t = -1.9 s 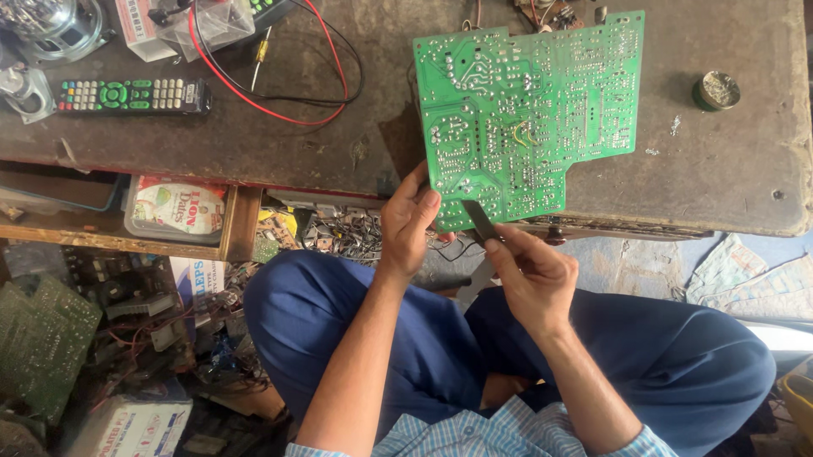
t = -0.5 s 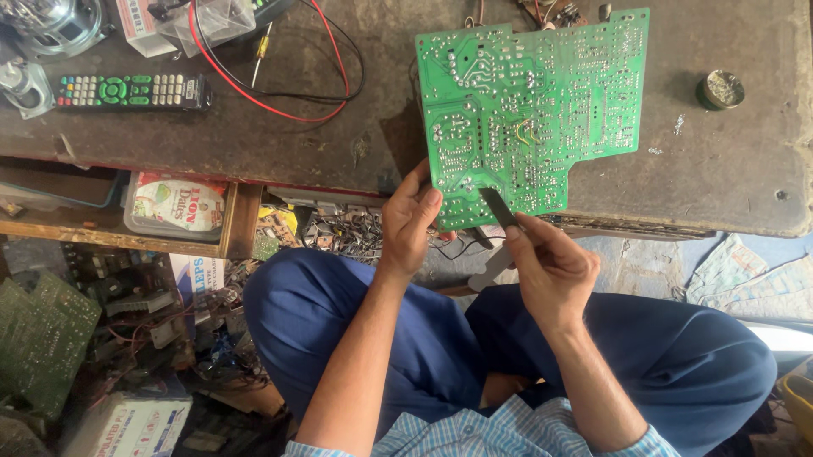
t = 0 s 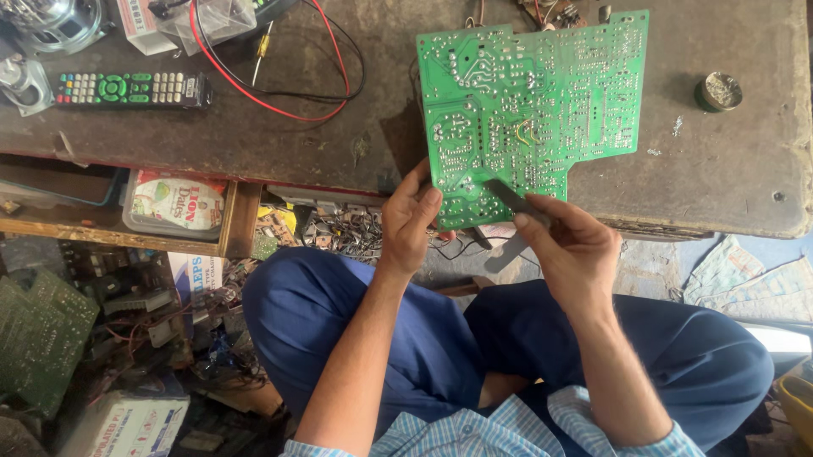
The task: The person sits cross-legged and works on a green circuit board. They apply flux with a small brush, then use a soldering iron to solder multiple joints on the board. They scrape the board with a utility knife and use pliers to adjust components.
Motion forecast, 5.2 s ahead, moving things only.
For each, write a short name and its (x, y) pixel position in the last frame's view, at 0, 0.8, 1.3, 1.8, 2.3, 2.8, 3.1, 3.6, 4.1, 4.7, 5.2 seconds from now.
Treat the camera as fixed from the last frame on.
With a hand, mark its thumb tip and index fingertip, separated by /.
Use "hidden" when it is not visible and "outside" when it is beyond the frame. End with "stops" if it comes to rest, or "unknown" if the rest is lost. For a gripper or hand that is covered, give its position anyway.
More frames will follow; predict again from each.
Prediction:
green circuit board: (527, 112) (527, 114) (526, 114) (527, 113) (529, 112) (526, 112) (527, 111) (529, 112) (520, 115) (483, 112) (488, 114)
grey folding utility knife: (520, 222) (518, 217) (512, 223) (492, 234) (499, 233) (495, 236) (485, 240) (483, 241) (607, 235) (757, 176) (745, 182)
left hand: (436, 190)/(441, 155) (437, 190)/(440, 154) (438, 188)/(442, 154) (436, 189)/(441, 154) (438, 190)/(441, 155) (437, 190)/(441, 155) (437, 190)/(441, 155) (438, 189)/(441, 154) (436, 189)/(439, 155) (406, 188)/(414, 159) (407, 184)/(417, 156)
right hand: (523, 221)/(530, 198) (518, 205)/(521, 191) (512, 220)/(516, 205) (497, 230)/(500, 216) (506, 224)/(511, 210) (500, 231)/(503, 213) (489, 236)/(493, 218) (487, 234)/(492, 217) (618, 232)/(622, 212) (747, 197)/(750, 181) (541, 270)/(530, 238)

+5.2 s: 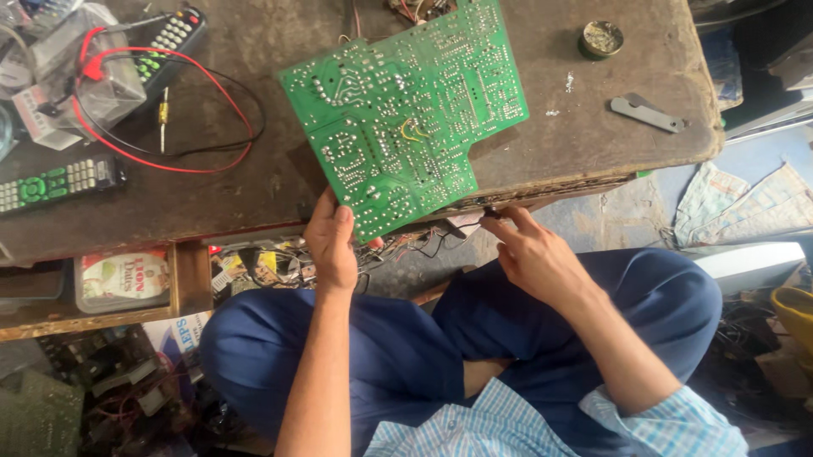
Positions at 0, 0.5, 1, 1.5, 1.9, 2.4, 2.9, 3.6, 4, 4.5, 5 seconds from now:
green circuit board: (404, 117) (406, 109) (404, 119) (410, 128) (404, 146) (403, 143) (406, 138) (412, 135) (411, 131) (413, 126) (413, 121)
wooden tool drawer: (493, 207) (502, 214) (502, 247) stops
yellow toothbrush: hidden hidden hidden hidden hidden (501, 250) (501, 250) hidden hidden (568, 214) (592, 213)
pink stick-shaped tool: hidden hidden (488, 255) (488, 255) (488, 255) (488, 255) (488, 255) (498, 266) (480, 226) (488, 243) (488, 243)
left hand: (344, 204)/(352, 173) (350, 197)/(359, 166) (346, 208)/(353, 177) (349, 219)/(353, 187) (342, 240)/(349, 207) (340, 238)/(347, 202) (345, 231)/(350, 196) (352, 227)/(355, 193) (353, 224)/(353, 187) (355, 216)/(358, 180) (352, 211)/(356, 178)
right hand: (503, 250)/(484, 222) (497, 256)/(482, 241) (541, 298)/(539, 271) (655, 267)/(661, 246) (579, 303)/(587, 271) (507, 304)/(524, 226) (519, 305)/(523, 267) (509, 262)/(505, 263) (500, 258)/(505, 258) (584, 206)/(605, 188) (640, 267)/(637, 252)

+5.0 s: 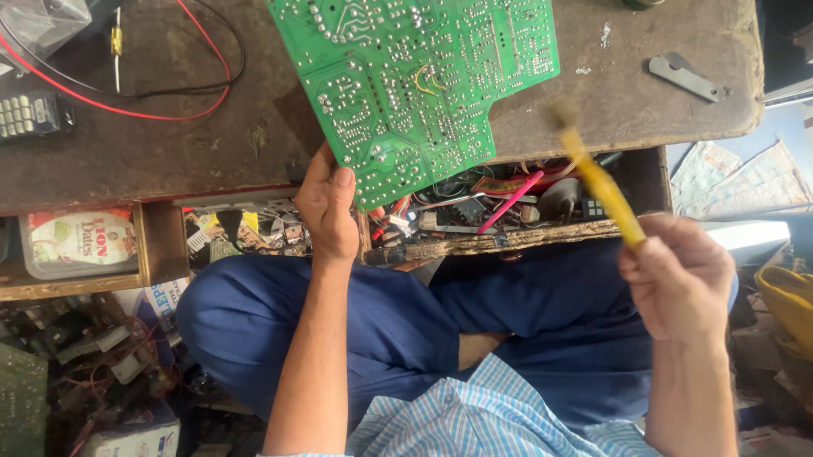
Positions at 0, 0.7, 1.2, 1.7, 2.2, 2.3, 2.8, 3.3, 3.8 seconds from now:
green circuit board: (417, 65) (419, 62) (438, 58) (444, 54) (450, 54) (447, 57) (444, 61) stops
yellow toothbrush: (601, 182) (538, 230) (475, 165) (465, 141) (487, 133) (473, 138) (458, 172) (445, 191) (428, 194)
left hand: (344, 167)/(348, 129) (348, 167)/(353, 128) (364, 162)/(360, 121) (355, 160)/(367, 122) (356, 157)/(371, 124) (366, 158)/(373, 123) (367, 161)/(369, 126) stops
right hand: (646, 241)/(645, 226) (604, 285)/(601, 229) (509, 218)/(498, 181) (494, 182)/(493, 151) (526, 171)/(520, 144) (515, 184)/(505, 175) (504, 199)/(488, 179) (504, 204)/(491, 183) (481, 210)/(476, 189)

